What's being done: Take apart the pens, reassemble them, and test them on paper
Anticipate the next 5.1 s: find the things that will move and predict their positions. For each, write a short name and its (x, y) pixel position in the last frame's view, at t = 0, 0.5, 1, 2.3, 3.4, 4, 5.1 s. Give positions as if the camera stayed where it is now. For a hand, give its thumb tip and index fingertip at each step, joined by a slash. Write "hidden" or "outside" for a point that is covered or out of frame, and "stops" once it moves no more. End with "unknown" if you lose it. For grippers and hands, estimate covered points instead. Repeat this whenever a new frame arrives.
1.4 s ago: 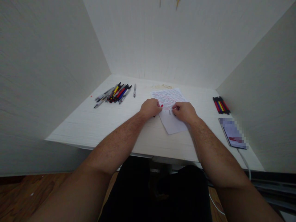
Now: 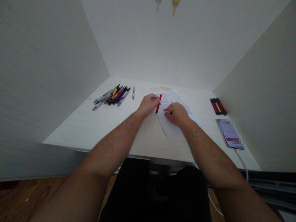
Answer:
red pen barrel: (159, 104) (159, 106) (166, 106) (166, 106) (160, 103) (161, 105) (166, 108)
thin ink refill: (176, 109) (176, 109) (176, 109) (176, 109) (176, 109) (175, 108) (183, 96)
small white pen insert: hidden (167, 109) (172, 103) (170, 103) hidden hidden hidden
left hand: (159, 101)/(159, 101) (161, 103)/(163, 103) (166, 109)/(166, 107) (167, 109)/(166, 107) (163, 100)/(163, 101) (165, 103)/(161, 103) (170, 112)/(167, 108)
right hand: (166, 113)/(164, 111) (168, 110)/(167, 110) (173, 102)/(173, 101) (171, 104)/(170, 103) (183, 101)/(181, 100) (177, 110)/(178, 110) (179, 98)/(183, 99)

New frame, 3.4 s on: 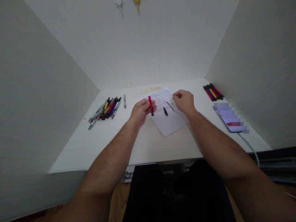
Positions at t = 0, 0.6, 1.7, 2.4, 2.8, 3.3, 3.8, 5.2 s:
red pen barrel: (151, 105) (152, 107) (158, 109) (158, 108) (158, 109) (158, 109) (158, 108) (155, 105)
thin ink refill: (170, 106) (169, 105) (172, 93) (163, 102) (163, 103) (162, 105) (162, 104) (159, 100)
left hand: (152, 102)/(153, 103) (155, 105)/(152, 106) (162, 112)/(160, 109) (162, 112)/(159, 109) (160, 109)/(161, 110) (160, 111)/(159, 110) (160, 111)/(159, 109) (157, 108)/(158, 106)
right hand: (174, 97)/(173, 97) (171, 107)/(172, 107) (168, 96)/(172, 96) (164, 101)/(165, 98) (164, 100)/(167, 99) (162, 102)/(165, 102) (162, 102)/(165, 102) (166, 110)/(167, 111)

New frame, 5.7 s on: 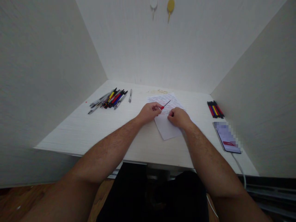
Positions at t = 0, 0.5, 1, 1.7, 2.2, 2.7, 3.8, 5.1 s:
small pen spring: hidden hidden (177, 104) (175, 104) (175, 104) (171, 106) hidden hidden
right hand: (170, 117)/(170, 118) (173, 108)/(173, 109) (179, 101)/(180, 100) (176, 103)/(176, 101) (176, 103)/(176, 102) (172, 106)/(172, 103) (169, 108)/(171, 108) (172, 113)/(172, 111)

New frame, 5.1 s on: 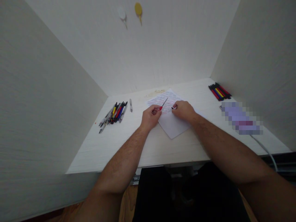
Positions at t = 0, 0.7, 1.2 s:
black pen grip tip: (173, 108) (167, 105) (167, 105)
right hand: (174, 110)/(173, 108) (167, 104)/(170, 103) (169, 103)/(172, 102)

